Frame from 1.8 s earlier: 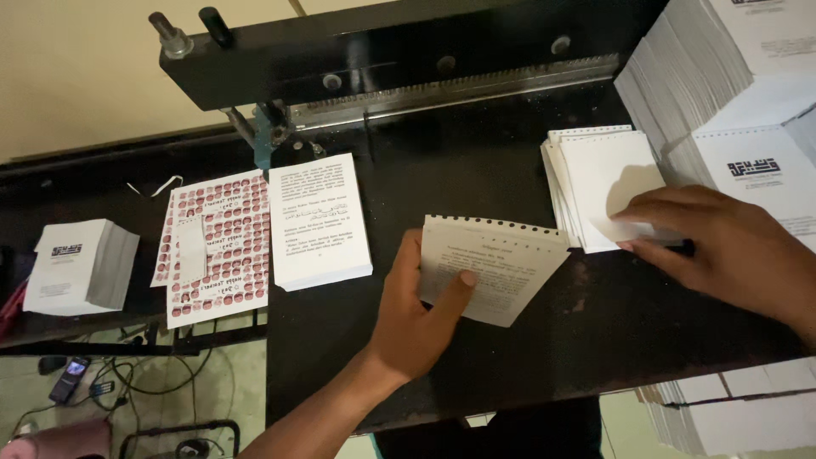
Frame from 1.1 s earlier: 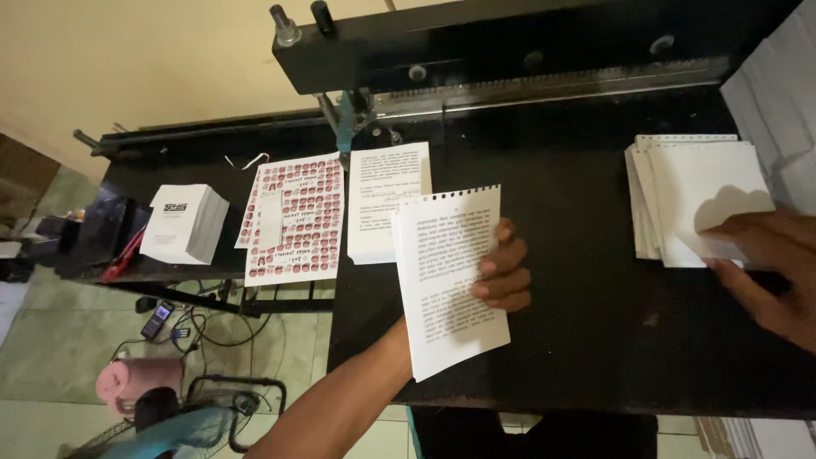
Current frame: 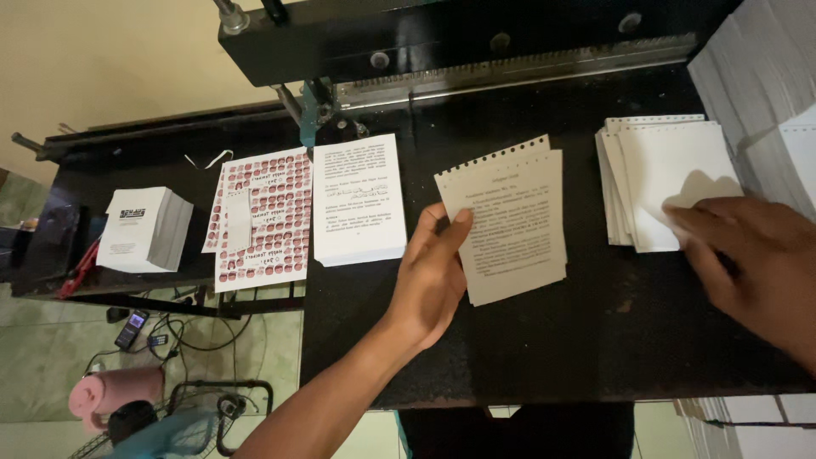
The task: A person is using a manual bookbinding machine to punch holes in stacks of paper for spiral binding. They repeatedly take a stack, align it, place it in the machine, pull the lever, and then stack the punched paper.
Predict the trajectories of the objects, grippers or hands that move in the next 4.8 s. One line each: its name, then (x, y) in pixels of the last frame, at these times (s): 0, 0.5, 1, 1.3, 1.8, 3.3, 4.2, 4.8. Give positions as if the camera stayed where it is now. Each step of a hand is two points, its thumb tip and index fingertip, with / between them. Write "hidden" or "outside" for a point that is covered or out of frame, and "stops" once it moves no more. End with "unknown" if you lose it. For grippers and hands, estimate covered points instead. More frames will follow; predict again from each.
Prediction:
blank punched sheets: (682, 184) (682, 184) (682, 184) (681, 178) (677, 172) (677, 170) stops
right hand: (698, 249)/(671, 216) (696, 240)/(678, 213) (712, 233)/(683, 180) (707, 262)/(673, 217) (700, 262)/(667, 215) (722, 244)/(688, 213) (717, 265)/(701, 229) (711, 260)/(694, 226)

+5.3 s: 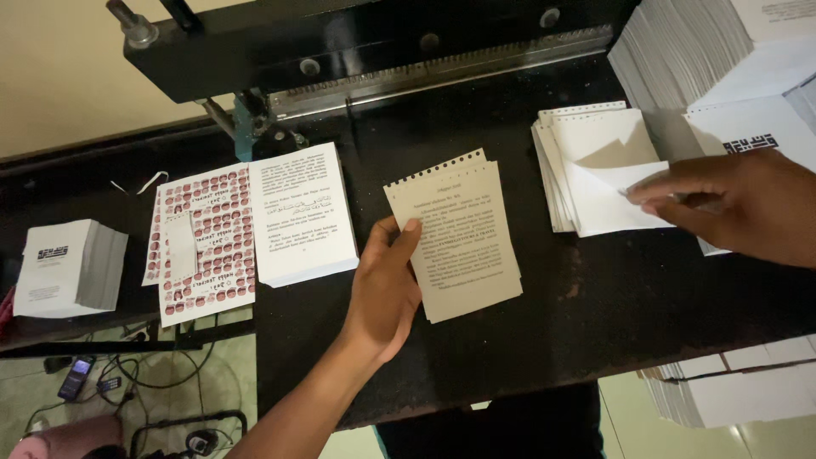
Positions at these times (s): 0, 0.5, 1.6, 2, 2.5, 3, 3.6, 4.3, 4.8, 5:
punched printed pages with logo cover: (456, 237) (437, 272) (424, 243) (439, 238) (449, 244) (437, 262) (452, 249) (464, 236) (482, 250) (488, 245)
blank punched sheets: (609, 150) (476, 226) (441, 228) (461, 233) (467, 245) (508, 231) (580, 184) (516, 164) stops
left hand: (410, 233)/(422, 226) (406, 229)/(415, 229) (412, 241)/(407, 214) (421, 244)/(408, 216) (427, 247)/(419, 222) (420, 250)/(431, 210) (417, 250)/(422, 205) (434, 270)/(434, 226) (463, 287)/(445, 245) (462, 284)/(456, 249)
right hand: (657, 219)/(636, 200) (543, 311)/(531, 280) (461, 355)/(466, 271) (465, 278)/(527, 192) (471, 270)/(516, 200) (538, 230)/(541, 202) (620, 223)/(634, 198) (494, 260)/(536, 169) (479, 281)/(492, 234) (482, 273)/(504, 236)

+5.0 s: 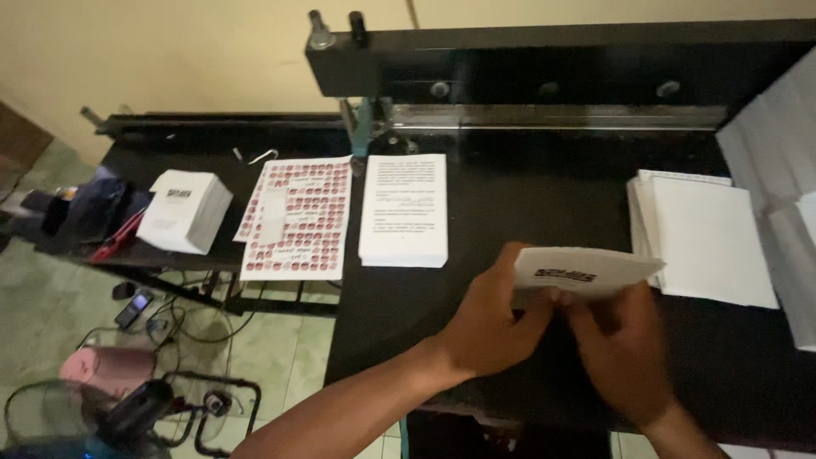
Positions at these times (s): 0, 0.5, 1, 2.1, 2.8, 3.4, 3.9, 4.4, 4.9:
punched printed pages with logo cover: (580, 274) (297, 318) (297, 331) stops
unpunched printed text pages: (405, 208) (405, 208) (405, 195) (405, 191) (407, 189) stops
left hand: (559, 298)/(553, 270) (296, 339)/(246, 317) (296, 358)/(248, 353) stops
right hand: (564, 301)/(590, 274) (422, 282)/(410, 248) (416, 245)/(401, 236) (419, 240)/(384, 217) (429, 256)/(399, 247) (433, 270)/(395, 246) (450, 271)/(394, 242) (445, 265)/(391, 239) (441, 231)/(394, 216)

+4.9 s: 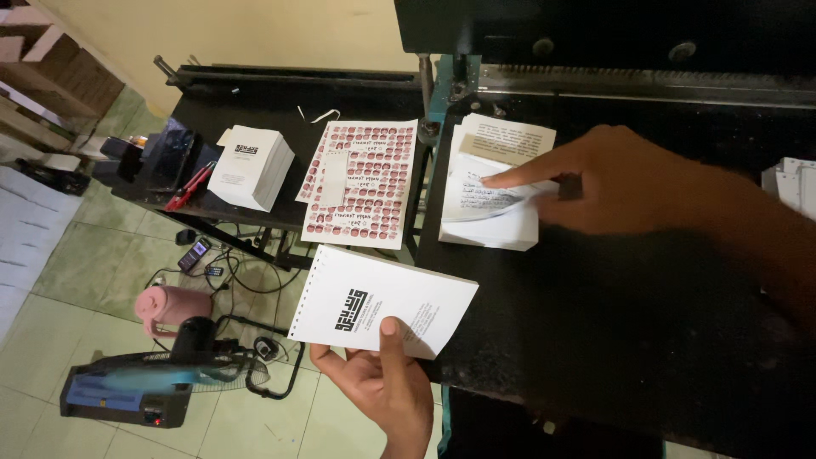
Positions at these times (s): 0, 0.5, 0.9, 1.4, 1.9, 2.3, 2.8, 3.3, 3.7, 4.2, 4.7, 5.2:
punched printed pages with logo cover: (384, 302) (391, 297) (405, 287) stops
unpunched printed text pages: (502, 156) (501, 154) (502, 159) (501, 162) (504, 152) (499, 159) (499, 158) (502, 150) (504, 146) (502, 161) (510, 149) (518, 136)
left hand: (386, 332)/(328, 322) (395, 324)/(316, 316) (402, 311)/(353, 286) (401, 314)/(353, 288) (401, 314)/(355, 291) (401, 314)/(354, 291) (401, 314)/(354, 291) (398, 312)/(367, 284) (399, 317)/(366, 295) stops
right hand: (544, 211)/(489, 190) (552, 199)/(499, 183) (536, 229)/(491, 212) (518, 244)/(490, 228) (546, 217)/(488, 199) (521, 258)/(499, 216) (532, 233)/(502, 216) (556, 199)/(513, 172) (554, 215)/(514, 191) (520, 245)/(494, 204) (532, 222)/(493, 185) (539, 226)/(498, 179)

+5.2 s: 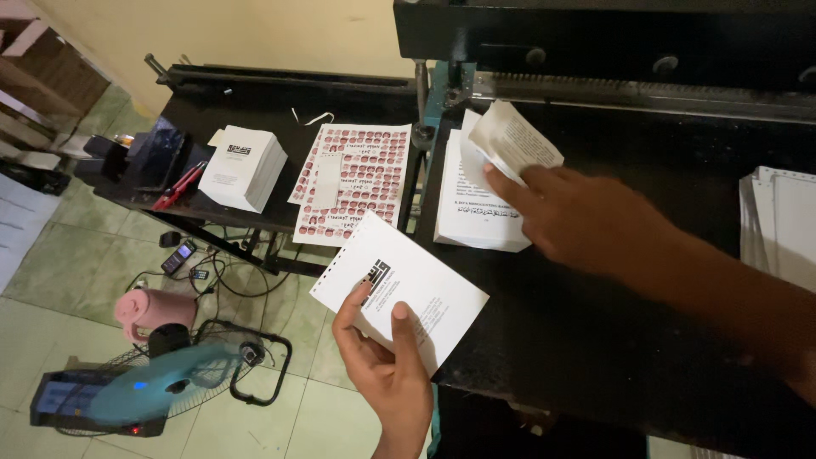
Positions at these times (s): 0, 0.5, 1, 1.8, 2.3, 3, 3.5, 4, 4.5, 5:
punched printed pages with logo cover: (400, 291) (398, 290) (397, 291) (399, 291) (398, 292) (399, 292) (399, 292) (401, 292) (412, 299) (489, 360)
unpunched printed text pages: (515, 143) (514, 161) (510, 164) (509, 162) (507, 162) (511, 161) (511, 160) (515, 156) (565, 140) (583, 339)
left hand: (401, 317)/(369, 296) (397, 316)/(370, 297) (398, 318)/(369, 300) (399, 317)/(373, 299) (399, 319)/(372, 300) (399, 319)/(370, 300) (400, 320)/(370, 299) (400, 317)/(374, 296) (402, 326)/(323, 298) (471, 380)/(465, 344)
right hand: (534, 230)/(495, 184) (541, 249)/(500, 222) (524, 255)/(491, 220) (525, 241)/(489, 213) (527, 250)/(490, 213) (494, 246)/(483, 211) (520, 227)/(474, 195) (545, 223)/(479, 191) (608, 185)/(589, 157) (595, 446)/(568, 400)

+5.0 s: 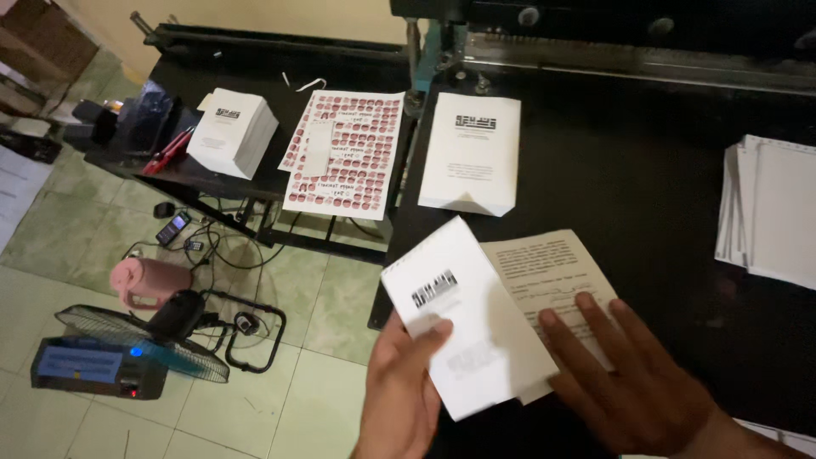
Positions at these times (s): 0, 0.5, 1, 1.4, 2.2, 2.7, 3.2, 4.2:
punched printed pages with logo cover: (465, 316) (493, 362) (590, 305) (632, 315) (614, 288) (568, 266) (354, 118) (362, 118)
unpunched printed text pages: (556, 293) (540, 312) (642, 272) hidden hidden hidden hidden hidden
left hand: (446, 334)/(444, 301) (495, 375)/(466, 326) (590, 335)/(553, 281) (616, 350)/(546, 250) (593, 317)/(569, 263) (526, 297)/(501, 254) (345, 135)/(345, 129) (388, 134)/(380, 91)
right hand: (560, 393)/(538, 351) (580, 440)/(547, 435) (615, 333)/(637, 274) (610, 329)/(639, 279) (592, 318)/(613, 271) (599, 318)/(619, 265) (575, 303)/(592, 252) (482, 201)/(476, 178)

